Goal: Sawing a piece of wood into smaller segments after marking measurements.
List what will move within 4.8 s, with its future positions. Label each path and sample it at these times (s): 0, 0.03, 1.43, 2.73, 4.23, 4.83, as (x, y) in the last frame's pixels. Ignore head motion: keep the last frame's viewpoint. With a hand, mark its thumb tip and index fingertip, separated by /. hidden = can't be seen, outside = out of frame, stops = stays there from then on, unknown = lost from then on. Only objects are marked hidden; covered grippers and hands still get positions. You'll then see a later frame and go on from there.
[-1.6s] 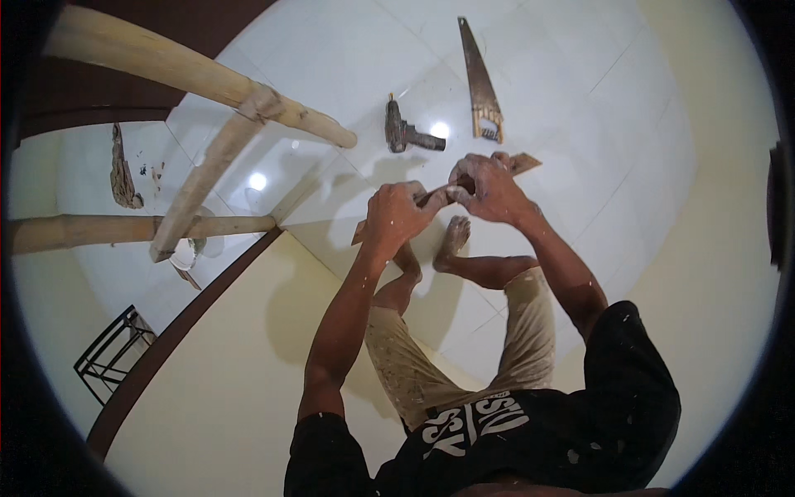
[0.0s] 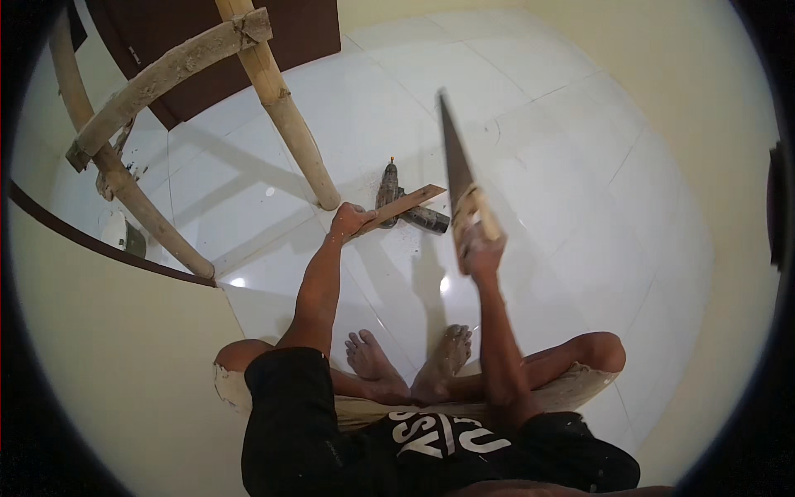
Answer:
short mitred wooden strip: (395, 209) (390, 208) (381, 209) stops
hand saw with wooden handle: (461, 180) (446, 183) (393, 236) (392, 242) (398, 249) (377, 197)
left hand: (374, 214)/(361, 222) (375, 213)/(362, 222) (377, 206)/(360, 208) (363, 199)/(356, 207) stops
right hand: (473, 220)/(479, 209) (463, 229)/(471, 214) (406, 293)/(411, 274) (411, 304)/(414, 282) (414, 311)/(416, 290) (396, 258)/(400, 246)

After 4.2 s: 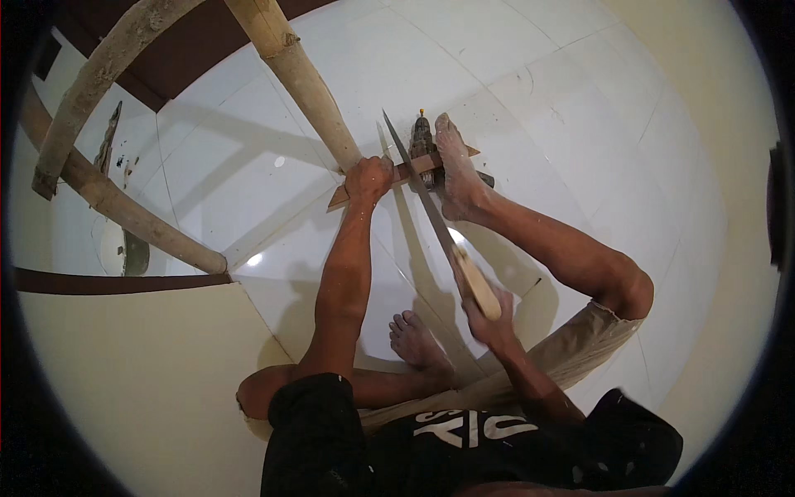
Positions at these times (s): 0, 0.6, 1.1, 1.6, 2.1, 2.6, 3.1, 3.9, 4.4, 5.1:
short mitred wooden strip: (402, 173) (401, 173) (397, 174) (390, 176) (393, 176) (401, 173) (351, 195) (376, 171) (414, 172) (379, 191)
hand saw with wooden handle: (440, 224) (406, 162) (405, 176) (410, 200) (424, 219) (437, 229) (433, 251) (632, 197) (469, 200) (448, 210)
small wooden offcut: hidden hidden hidden hidden hidden hidden (426, 164) (426, 164) (433, 163) (450, 157)
left hand: (385, 163)/(377, 173) (390, 162)/(379, 170) (384, 163)/(373, 172) (382, 164)/(371, 174) (375, 165)/(365, 175) (381, 162)/(371, 172) (368, 173)/(361, 181) (395, 176)/(373, 169) (421, 168)/(418, 160) (399, 182)/(396, 178)
right hand: (462, 292)/(461, 267) (433, 231)/(435, 216) (431, 244)/(433, 235) (442, 257)/(442, 241) (446, 284)/(445, 260) (455, 297)/(456, 277) (458, 314)/(457, 290) (626, 318)/(630, 313) (506, 319)/(509, 294) (473, 291)/(477, 260)

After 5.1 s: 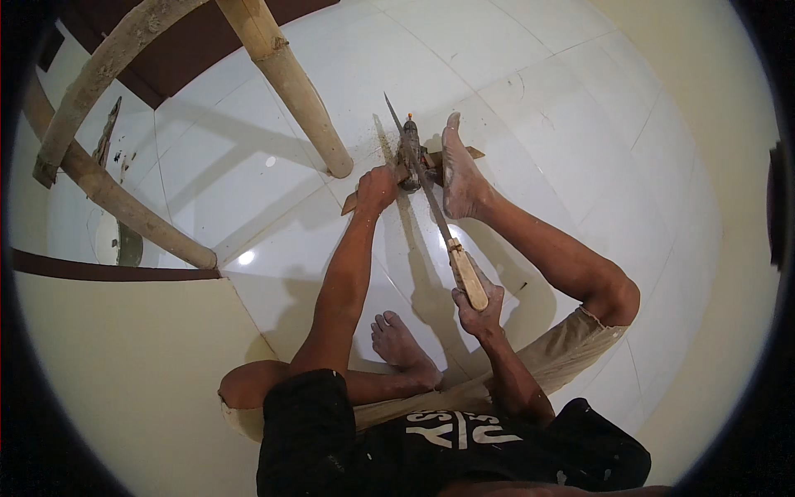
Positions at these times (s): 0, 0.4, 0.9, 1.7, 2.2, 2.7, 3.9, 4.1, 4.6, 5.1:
short mitred wooden strip: (370, 190) (370, 193) (372, 193) (374, 195) (365, 192) (361, 168) (419, 173) (402, 181) (406, 185) (405, 177)
hand saw with wooden handle: (436, 211) (433, 215) (430, 217) (432, 225) (433, 231) (509, 185) (467, 203) (446, 209) (434, 215) (457, 209)
left hand: (390, 182)/(388, 178) (392, 185)/(389, 183) (390, 183)/(386, 184) (392, 184)/(383, 180) (386, 184)/(381, 181) (374, 165)/(352, 164) (423, 176)/(411, 165) (408, 173)/(401, 165) (399, 172)/(399, 170) (403, 169)/(391, 169)
right hand: (458, 293)/(464, 262) (455, 294)/(461, 262) (452, 293)/(457, 255) (452, 304)/(456, 268) (457, 308)/(461, 273) (537, 300)/(547, 279) (511, 303)/(521, 274) (502, 306)/(510, 276) (489, 308)/(490, 278) (501, 297)/(507, 261)

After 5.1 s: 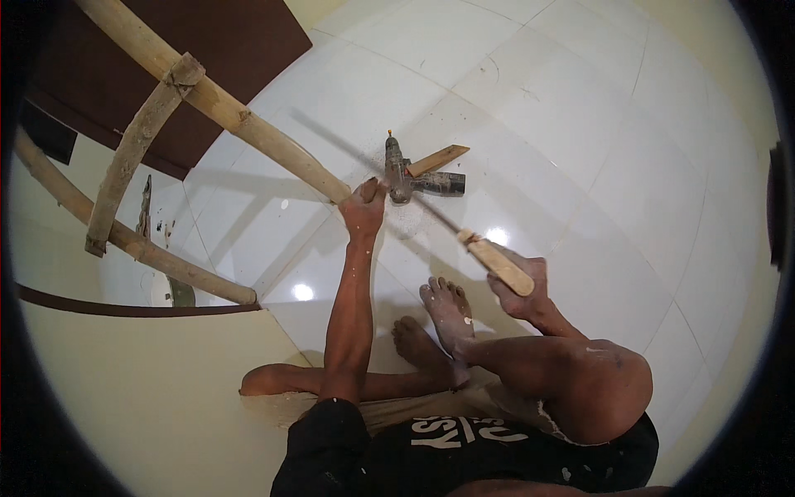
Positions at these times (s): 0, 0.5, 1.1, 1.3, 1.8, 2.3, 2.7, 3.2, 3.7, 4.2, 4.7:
short mitred wooden strip: (369, 193) (369, 246) (378, 239) (370, 246) (359, 242) (359, 242) (359, 242) (359, 242) (359, 242) hidden hidden
hand saw with wooden handle: (429, 209) (536, 190) (551, 201) (549, 197) (538, 200) (538, 200) (538, 200) hidden hidden hidden hidden
dark brown door: (193, 106) (193, 106) (193, 106) (193, 106) (193, 106) (193, 106) (193, 106) (193, 106) outside outside outside
left hand: (383, 185)/(373, 187) (390, 183)/(394, 193) (403, 196)/(404, 213) (385, 208)/(391, 221) (376, 328)/(397, 317) (374, 469)/(375, 469) (234, 362)/(238, 360) (261, 169)/(261, 168) (236, 28)/(238, 40) (202, 58)/(209, 63) (166, 87)/(172, 93)
right hand: (487, 285)/(483, 248) (441, 298)/(438, 278) (554, 286)/(558, 255) (552, 292)/(555, 259) (546, 284)/(550, 270) (629, 295)/(611, 273) (630, 120)/(616, 106) outside unknown

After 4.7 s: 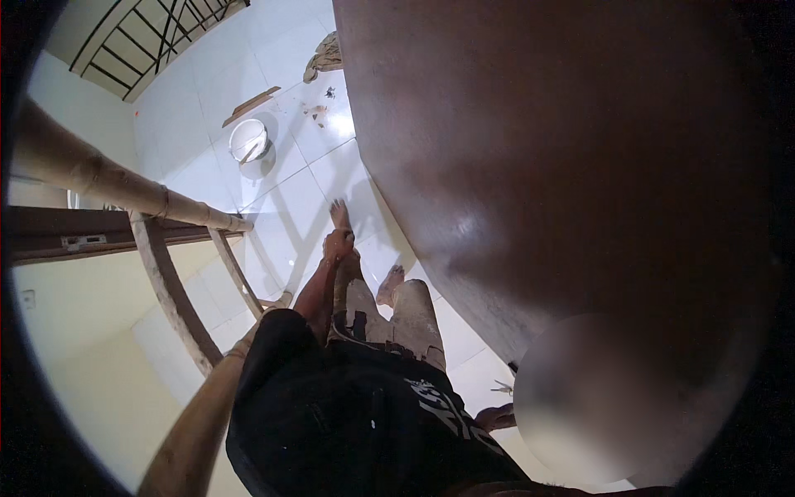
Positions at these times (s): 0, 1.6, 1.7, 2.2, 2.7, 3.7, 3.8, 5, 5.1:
dark brown door: (547, 186) hidden hidden (376, 181) stops
long mitred wooden strip: (255, 99) (255, 99) (255, 99) (255, 99) (263, 92) (239, 116) (238, 114) (127, 132) (131, 136)
small black screws: (329, 93) (329, 93) (329, 93) (329, 93) (329, 93) (349, 109) (349, 108) hidden hidden
left hand: (352, 235)/(351, 234) (259, 153)/(270, 167) (259, 158)/(269, 173) (291, 183)/(281, 204) (252, 130)/(249, 136) (242, 113)/(246, 119) (241, 112)/(246, 117) (144, 131)/(156, 126) (151, 132)/(161, 133)
right hand: (537, 370)/(567, 362) (335, 77)/(343, 82) (330, 74)/(336, 77) (296, 102)/(293, 97) (298, 107)/(298, 101) (349, 111)/(352, 112) (350, 109)/(352, 111) (214, 98)/(219, 99) (207, 97)/(214, 97)

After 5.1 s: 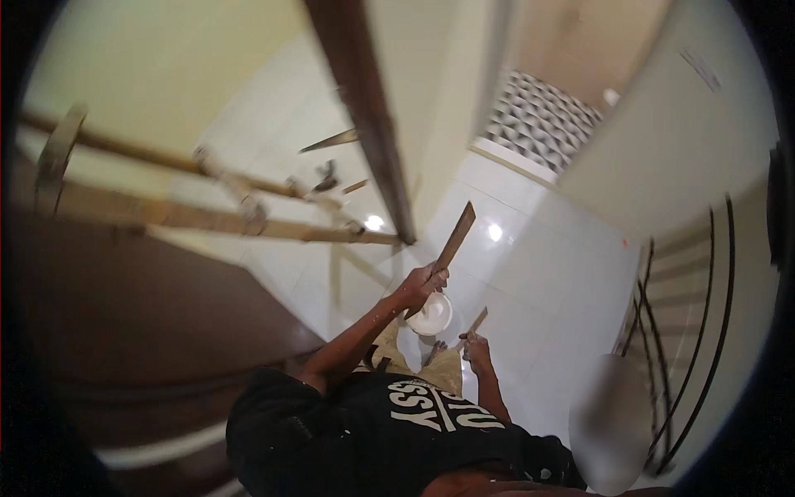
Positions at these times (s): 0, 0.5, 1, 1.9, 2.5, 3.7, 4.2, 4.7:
long mitred wooden strip: (443, 258) (277, 341) (179, 288) (187, 234) (184, 195) (226, 94) (251, 90) (227, 95)
left hand: (444, 275)/(443, 281) (295, 339)/(296, 329) (196, 285)/(195, 283) (187, 226)/(191, 235) (184, 188)/(187, 194) (226, 80)/(226, 90) (254, 80)/(257, 88) (259, 98)/(262, 109)
right hand: (470, 335)/(462, 340) (436, 288)/(441, 286) (326, 284)/(331, 276) (251, 280)/(256, 276) (232, 233)/(238, 231) (224, 130)/(234, 134) (229, 103)/(230, 113) (232, 110)/(228, 114)

